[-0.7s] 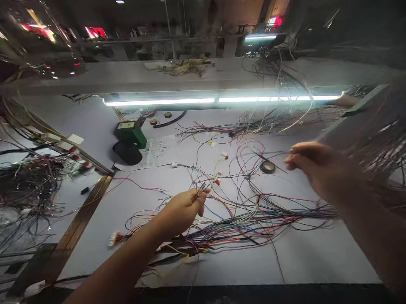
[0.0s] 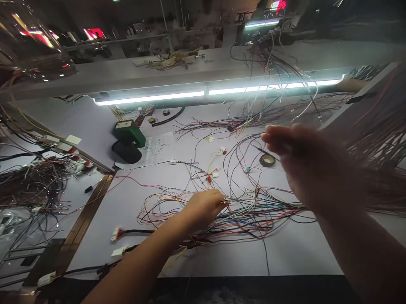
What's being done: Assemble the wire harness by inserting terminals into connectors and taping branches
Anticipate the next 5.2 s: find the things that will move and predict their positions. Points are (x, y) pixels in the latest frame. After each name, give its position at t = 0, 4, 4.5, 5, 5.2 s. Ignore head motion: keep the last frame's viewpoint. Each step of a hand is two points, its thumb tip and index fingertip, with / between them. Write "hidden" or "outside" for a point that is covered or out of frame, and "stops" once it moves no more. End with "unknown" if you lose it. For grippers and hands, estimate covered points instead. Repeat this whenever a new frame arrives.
multicolored wire harness: (238, 218) hidden (226, 216) (226, 219) (232, 220)
right hand: (277, 162)/(282, 137) (298, 173)/(292, 167) (327, 207)/(326, 209) (311, 223)/(309, 222) (296, 223)/(296, 222)

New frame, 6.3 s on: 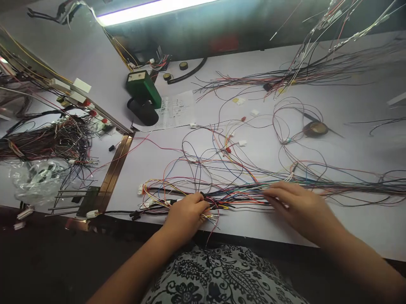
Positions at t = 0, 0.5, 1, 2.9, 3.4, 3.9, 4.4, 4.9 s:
multicolored wire harness: (235, 194) (229, 193) (232, 192) (252, 189) (250, 193) (251, 194) (229, 194) (223, 195)
left hand: (204, 213)/(208, 210) (208, 211)/(208, 211) (219, 203)/(221, 198) (215, 193)/(216, 200) (212, 196)/(217, 196) (214, 196)/(219, 195) (209, 205)/(215, 208) (208, 206)/(213, 209)
right hand: (270, 198)/(264, 196) (241, 194)/(241, 198) (238, 194)/(240, 198) (395, 168)/(391, 169) (383, 171)/(382, 176) (385, 175)/(388, 174) (241, 190)/(244, 194) (234, 187)/(240, 192)

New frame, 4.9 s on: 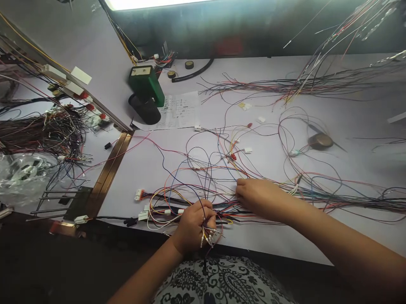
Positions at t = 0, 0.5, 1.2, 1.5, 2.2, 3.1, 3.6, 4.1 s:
multicolored wire harness: (228, 204) (226, 206) (223, 205) (223, 205) (223, 208) (221, 208) stops
left hand: (212, 216)/(218, 220) (212, 216)/(218, 219) (213, 216)/(218, 219) (212, 216)/(218, 219) (212, 216)/(219, 220) (205, 212)/(211, 211) stops
right hand: (240, 196)/(245, 201) (232, 201)/(237, 205) (235, 202)/(237, 206) (234, 202)/(234, 205) (223, 204)/(224, 207) (223, 208)/(223, 205) (224, 206)/(221, 205) (220, 203)/(219, 203)

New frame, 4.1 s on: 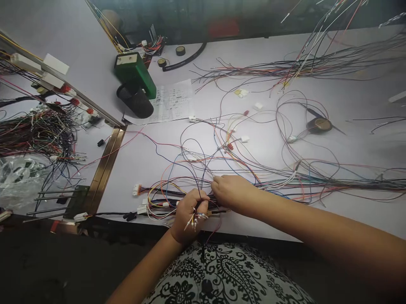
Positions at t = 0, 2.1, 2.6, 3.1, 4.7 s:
multicolored wire harness: (217, 198) hidden (259, 197) (274, 200) (212, 223)
right hand: (218, 193)/(218, 193) (215, 181)/(192, 172) (208, 207)/(197, 195) (218, 185)/(215, 200) (238, 165)/(224, 149)

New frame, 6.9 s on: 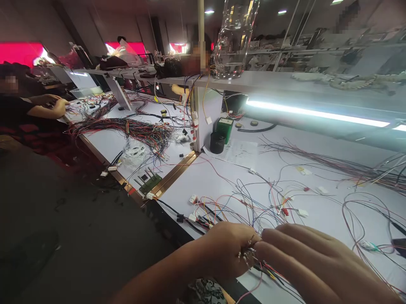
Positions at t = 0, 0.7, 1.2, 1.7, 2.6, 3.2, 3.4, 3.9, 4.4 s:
multicolored wire harness: (270, 224) (275, 253) (277, 254) (287, 265) (294, 264) (287, 268) (285, 267) (287, 268) (301, 272)
small black connector: hidden (219, 205) (250, 155) (229, 155) (231, 146) (229, 143) (230, 148) (232, 150) (236, 137)
left hand: (262, 257)/(262, 263) (218, 183)/(225, 199) (208, 169)/(214, 186) (225, 145)/(239, 155) (246, 149)/(247, 154) (240, 147)/(239, 146) (238, 151)/(237, 147) (240, 155)/(240, 149) (251, 139)/(251, 139)
right hand: (268, 273)/(244, 250) (247, 221)/(229, 214) (272, 170)/(262, 171) (244, 161)/(238, 164) (217, 225)/(215, 222) (219, 226)/(217, 225) (218, 229)/(216, 222) (218, 229)/(214, 222) (215, 224)/(210, 224)

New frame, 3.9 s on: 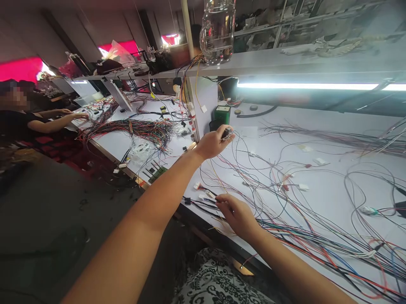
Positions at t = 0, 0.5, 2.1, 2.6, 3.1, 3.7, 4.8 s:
multicolored wire harness: (279, 228) (289, 227) (293, 224) (267, 212) (268, 178) (266, 172) (260, 166)
black cylindrical case: (215, 129) (215, 129) (215, 129) (215, 129) (215, 129) (222, 126) (241, 121)
small black connector: (226, 133) (225, 118) (223, 104) (220, 148) (210, 150) (206, 161) (205, 147)
left hand: (234, 136)/(233, 132) (238, 118)/(239, 119) (218, 85)/(231, 91) (218, 138)/(220, 138) (217, 150)/(213, 151) (222, 128)/(221, 126) (210, 148)/(208, 144)
right hand: (219, 205)/(215, 200) (216, 201)/(212, 202) (288, 154)/(279, 135) (225, 161)/(226, 152) (227, 141)/(227, 147) (221, 153)/(223, 158) (224, 140)/(223, 142)

